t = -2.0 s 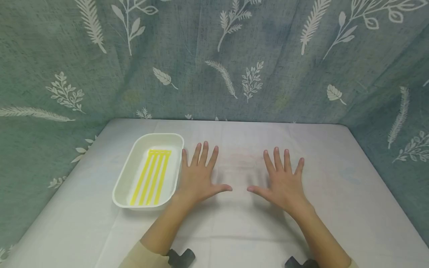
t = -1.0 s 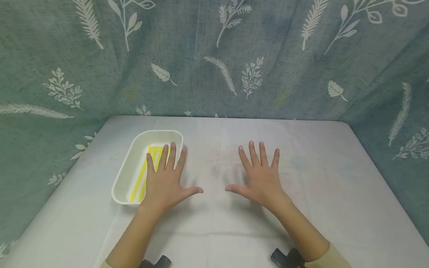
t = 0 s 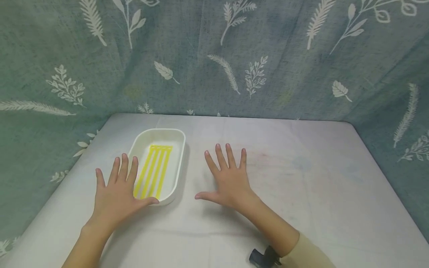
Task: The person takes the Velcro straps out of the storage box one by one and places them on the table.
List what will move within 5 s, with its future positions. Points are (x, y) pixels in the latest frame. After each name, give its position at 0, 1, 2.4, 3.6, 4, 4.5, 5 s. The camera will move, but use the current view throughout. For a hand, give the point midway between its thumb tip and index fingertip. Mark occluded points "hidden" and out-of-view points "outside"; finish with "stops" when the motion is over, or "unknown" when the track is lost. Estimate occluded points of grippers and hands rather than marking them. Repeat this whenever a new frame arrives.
white plastic storage box: (152, 166) (152, 166) (153, 165) (178, 163) (185, 163) (195, 163) (202, 163)
left hand: (139, 178) (106, 173) (118, 178) (146, 175) (154, 174) (162, 174) (171, 173)
right hand: (194, 173) (177, 169) (170, 173) (195, 170) (202, 172) (211, 172) (219, 173)

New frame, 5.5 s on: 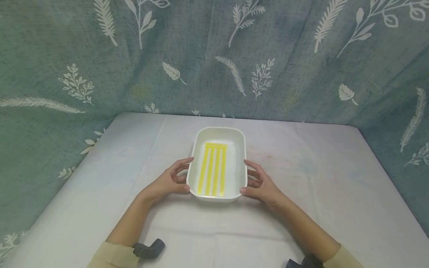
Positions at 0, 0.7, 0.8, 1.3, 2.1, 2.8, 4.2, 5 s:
white plastic storage box: (217, 164) (229, 165) (231, 166) (242, 168) (256, 169) stops
left hand: (184, 173) (195, 175) (198, 176) (209, 178) (222, 177) (225, 172) stops
right hand: (234, 174) (245, 177) (248, 178) (260, 181) (274, 182) (277, 179) (269, 135) (242, 133)

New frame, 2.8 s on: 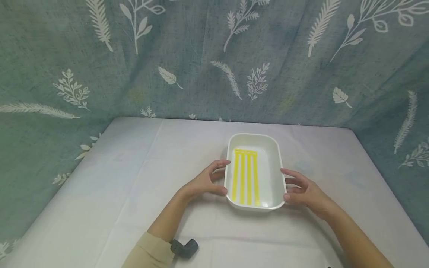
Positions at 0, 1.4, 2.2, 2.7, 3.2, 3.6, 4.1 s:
right hand: (273, 182) (264, 138) (238, 137) (229, 146) (230, 153) (229, 156) (227, 157)

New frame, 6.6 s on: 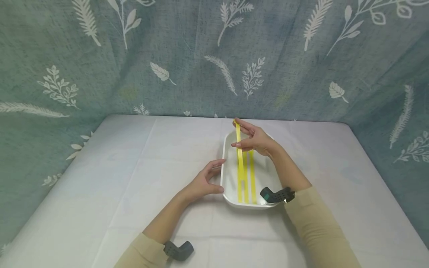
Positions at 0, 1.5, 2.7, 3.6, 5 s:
yellow Velcro strap: (240, 150) (283, 146) (292, 177) (288, 179) (285, 179)
right hand: (228, 132) (272, 129) (281, 162) (276, 165) (275, 168)

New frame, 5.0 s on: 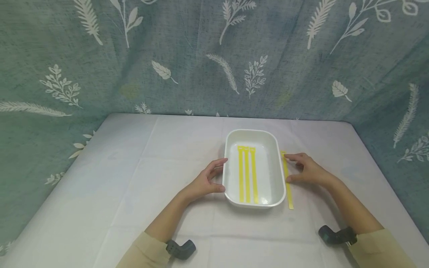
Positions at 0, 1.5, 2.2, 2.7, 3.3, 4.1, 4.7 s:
yellow Velcro strap: (241, 173) (241, 173) (241, 173) (241, 173) (241, 173) (233, 168) (235, 164)
right hand: (277, 167) (260, 136) (234, 138) (231, 145) (233, 152) (228, 150) (226, 143)

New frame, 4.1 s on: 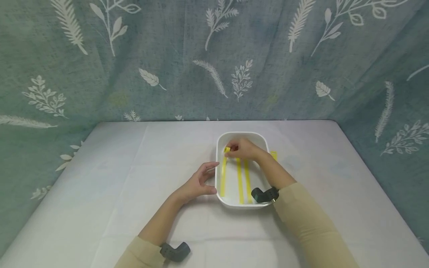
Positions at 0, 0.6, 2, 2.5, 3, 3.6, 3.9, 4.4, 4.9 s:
yellow Velcro strap: (224, 170) (225, 167) (234, 154) (244, 146) (258, 144) (282, 150) (289, 161) (296, 176) (292, 178)
right hand: (219, 153) (216, 146) (221, 140) (232, 132) (246, 128) (270, 135) (278, 145) (282, 160) (279, 164)

